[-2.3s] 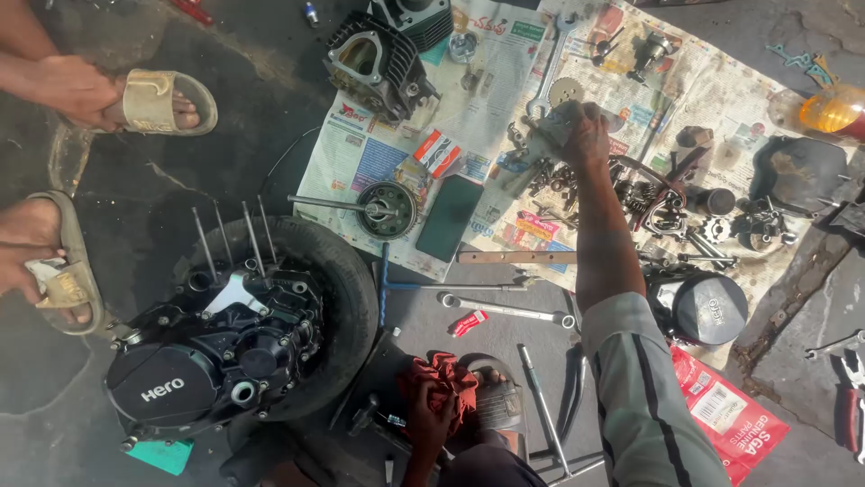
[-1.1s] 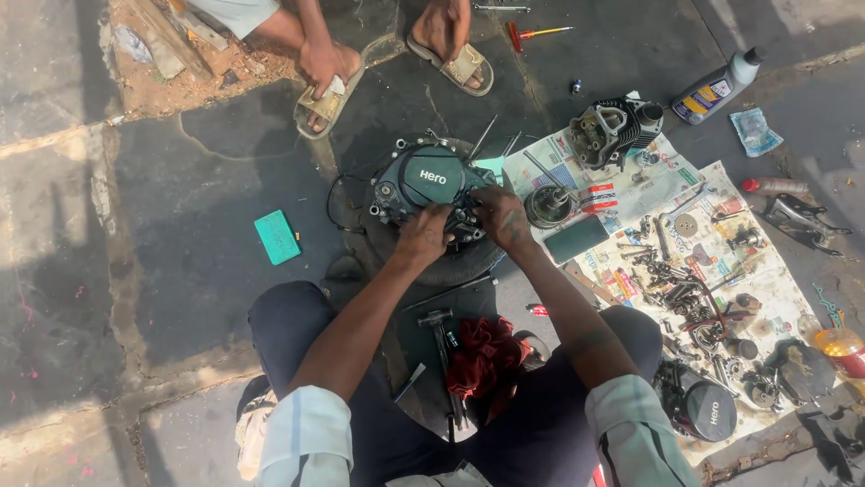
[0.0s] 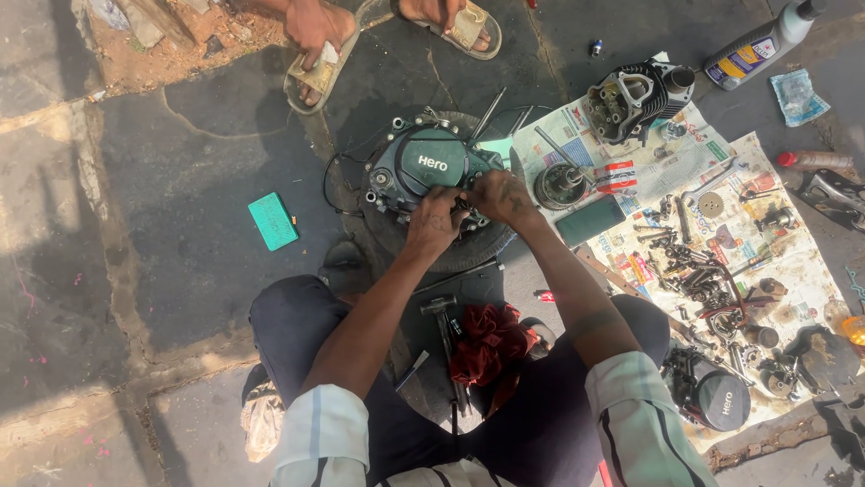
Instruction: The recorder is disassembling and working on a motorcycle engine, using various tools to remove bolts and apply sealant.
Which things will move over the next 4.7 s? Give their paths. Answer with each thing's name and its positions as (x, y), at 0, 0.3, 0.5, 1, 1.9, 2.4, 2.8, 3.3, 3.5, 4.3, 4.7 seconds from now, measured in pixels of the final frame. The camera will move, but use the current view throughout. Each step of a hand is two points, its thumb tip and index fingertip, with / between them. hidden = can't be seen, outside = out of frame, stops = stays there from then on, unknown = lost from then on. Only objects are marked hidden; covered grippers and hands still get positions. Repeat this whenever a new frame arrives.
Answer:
black Hero motorcycle engine: (432, 177) (433, 177) (433, 177) (440, 173) (438, 175) (441, 172) (437, 173) (433, 178) (433, 187) (452, 170) (451, 178)
left hand: (465, 212)/(461, 196) (462, 215)/(451, 191) (462, 215)/(453, 194) (457, 214)/(457, 188) (463, 213)/(457, 192) (464, 212)/(460, 189) (461, 213)/(463, 196) (463, 213)/(456, 191) (442, 203)/(446, 189) (428, 207)/(444, 183) (419, 199)/(432, 176)
right hand: (466, 196)/(478, 196) (473, 207)/(463, 195) (463, 193)/(474, 197) (472, 206)/(472, 194) (463, 198)/(482, 196) (468, 191)/(484, 203) (466, 193)/(480, 203) (461, 194)/(477, 206) (494, 159)/(495, 178) (511, 121)/(515, 130) (529, 162)/(517, 143)

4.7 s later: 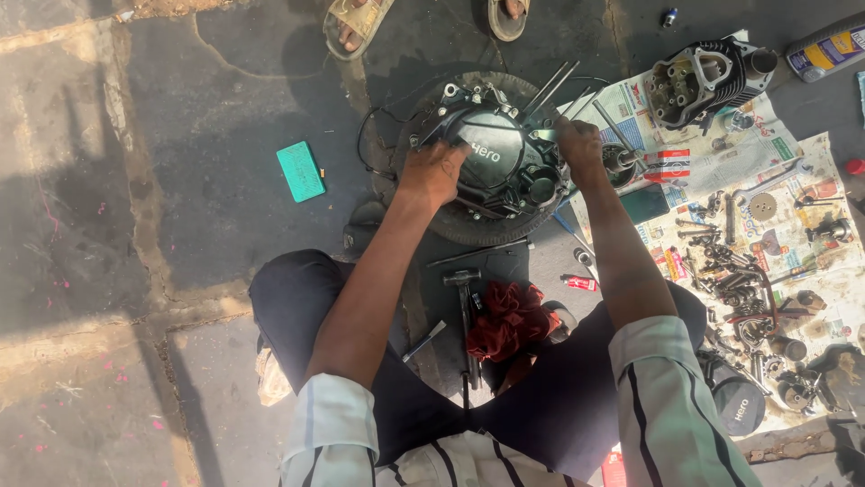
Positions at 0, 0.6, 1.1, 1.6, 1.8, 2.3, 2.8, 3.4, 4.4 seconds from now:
black Hero motorcycle engine: (484, 154) (478, 166) (490, 147) (460, 133) (451, 126) (418, 80) stops
left hand: (448, 172)/(465, 149) (467, 153)/(455, 132) (444, 159)/(442, 115) (406, 124)/(403, 128) (412, 125)/(406, 114) (516, 238)/(522, 229) (499, 272)/(500, 265) (625, 273)/(657, 247) (654, 288)/(702, 259)
right hand: (569, 148)/(559, 126) (550, 159)/(548, 151) (563, 155)/(567, 151) (504, 225)/(512, 201) (530, 273)/(533, 238) (640, 168)/(675, 110) (612, 229)/(612, 229) (621, 269)/(619, 268) (670, 294)/(718, 330)

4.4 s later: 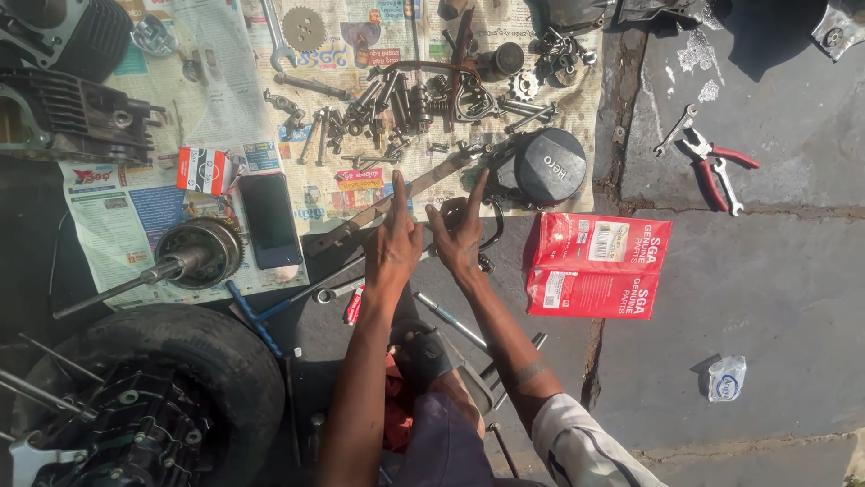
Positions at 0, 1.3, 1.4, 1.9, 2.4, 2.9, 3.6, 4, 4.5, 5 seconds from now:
small red sealant tube: (354, 304) (354, 304) (354, 304) (346, 298) (280, 293) outside (160, 441) (165, 469) outside outside
silver hex-head bolt: hidden hidden hidden hidden (291, 398) outside outside outside outside outside
left hand: (417, 225)/(388, 178) (330, 317)/(314, 308) (337, 312)/(326, 305) (309, 357)/(326, 344) (303, 395)/(289, 379) outside outside/(165, 468) outside/(164, 478) outside outside
right hand: (429, 210)/(484, 171) (574, 31)/(581, 29) (522, 54)/(541, 48) (364, 297)/(343, 289) (279, 309)/(259, 281) outside (143, 446)/(159, 434) outside/(162, 465) outside outside

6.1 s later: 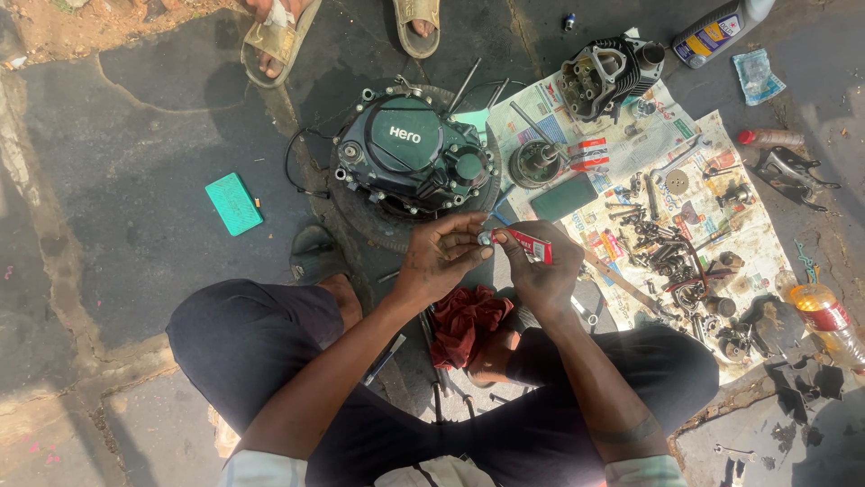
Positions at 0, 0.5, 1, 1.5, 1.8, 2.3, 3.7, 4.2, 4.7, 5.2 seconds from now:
small red sealant tube: (526, 246) (527, 246) (527, 246) (521, 248) (557, 242) (537, 251) (503, 280) stops
silver hex-head bolt: (484, 238) (484, 237) (483, 231) (481, 226) (484, 225) (490, 229) (445, 249) (442, 245) (443, 218) (440, 221)
left hand: (489, 253)/(487, 222) (489, 251)/(485, 229) (485, 245)/(482, 226) (482, 241)/(480, 228) (477, 231)/(478, 223) (487, 240)/(488, 228) (447, 239)/(420, 227) (439, 242)/(402, 222) (429, 223)/(437, 200) (433, 228)/(429, 216)
right hand: (497, 235)/(508, 232) (496, 233)/(508, 232) (497, 232)/(511, 231) (496, 233)/(508, 229) (527, 228)/(532, 225) (506, 235)/(516, 232) (444, 260)/(449, 241) (441, 253)/(443, 242) (448, 228)/(445, 229) (440, 226)/(431, 216)

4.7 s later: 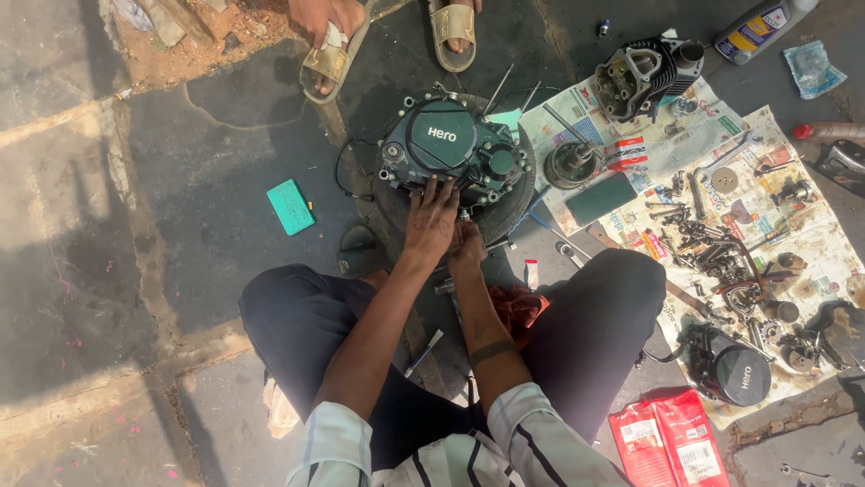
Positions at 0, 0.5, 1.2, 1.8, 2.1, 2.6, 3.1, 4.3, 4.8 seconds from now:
small red sealant tube: (531, 273) (531, 273) (531, 273) (531, 273) (531, 273) (531, 273) (487, 257) (471, 249) (480, 242)
left hand: (446, 209)/(452, 188) (450, 216)/(447, 206) (452, 216)/(448, 214) (458, 215)/(449, 207) (453, 216)/(447, 212) (455, 212)/(448, 209) (466, 252)/(481, 234) (476, 252)/(464, 250) (481, 247)/(473, 241)
right hand: (470, 223)/(468, 224) (459, 217)/(450, 209) (466, 215)/(444, 205) (464, 214)/(437, 208) (460, 218)/(438, 214) (460, 213)/(440, 207) (487, 267)/(487, 261) (504, 258)/(508, 241) (491, 249)/(491, 238)

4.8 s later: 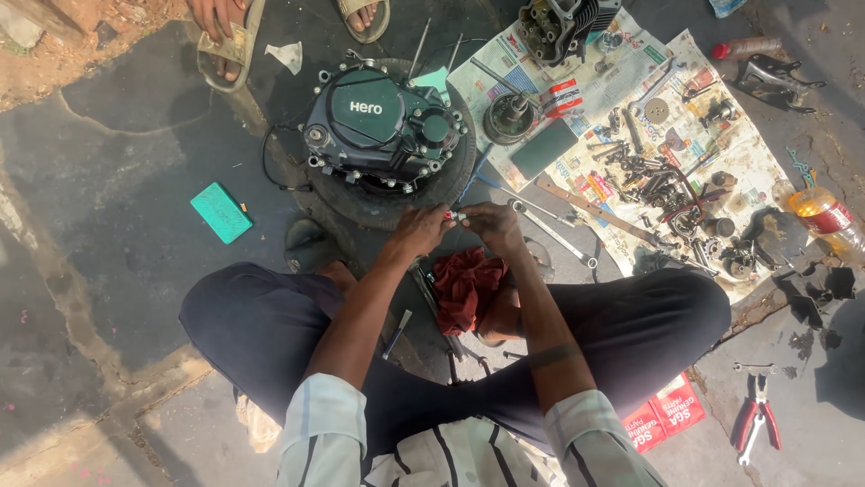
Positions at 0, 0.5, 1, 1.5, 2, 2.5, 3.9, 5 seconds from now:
small red sealant tube: (450, 216) (455, 215) (455, 220) (515, 195) hidden hidden hidden hidden
ratchet wrench with red and black handle: hidden hidden hidden hidden hidden hidden outside (506, 4)
left hand: (452, 223)/(443, 217) (455, 220)/(453, 208) (455, 227)/(451, 221) (429, 223)/(441, 203) (435, 230)/(437, 220) (462, 200)/(455, 217) (431, 157)/(418, 164) (393, 124)/(400, 139)
right hand: (463, 225)/(461, 213) (463, 201)/(469, 230) (462, 208)/(467, 220) (488, 224)/(498, 224) (443, 258)/(449, 242) (464, 149)/(466, 139) outside (591, 24)/(543, 78)

